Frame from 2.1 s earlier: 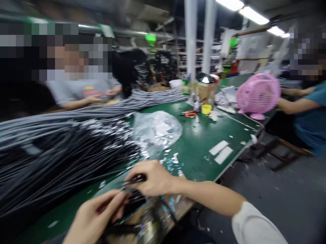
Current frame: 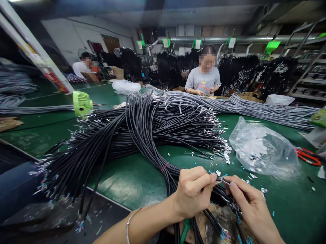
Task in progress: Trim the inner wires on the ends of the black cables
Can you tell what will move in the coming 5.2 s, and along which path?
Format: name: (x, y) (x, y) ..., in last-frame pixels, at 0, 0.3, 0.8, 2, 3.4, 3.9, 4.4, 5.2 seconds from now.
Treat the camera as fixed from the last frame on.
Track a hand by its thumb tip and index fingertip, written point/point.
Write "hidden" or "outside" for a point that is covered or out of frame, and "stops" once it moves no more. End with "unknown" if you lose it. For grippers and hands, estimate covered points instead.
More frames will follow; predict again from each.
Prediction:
small black snips: (227, 183) (227, 183) (227, 183) (244, 195) (251, 188) (247, 191) (282, 181) (249, 192)
black cable with exposed inner wires: (215, 182) (216, 181) (216, 180) (212, 176) (216, 184) (217, 182) (218, 185) (218, 180)
left hand: (214, 179)/(216, 185) (214, 179)/(216, 185) (214, 179)/(215, 185) (217, 178)/(218, 179) (224, 187)/(220, 193) (223, 183)/(223, 192) (225, 187)/(220, 193) (223, 183)/(222, 184)
right hand: (227, 185)/(219, 180) (228, 185)/(219, 181) (229, 184)/(220, 180) (230, 185)/(224, 177) (238, 178)/(238, 180) (241, 180)/(239, 184) (253, 172)/(253, 175) (232, 185)/(229, 183)

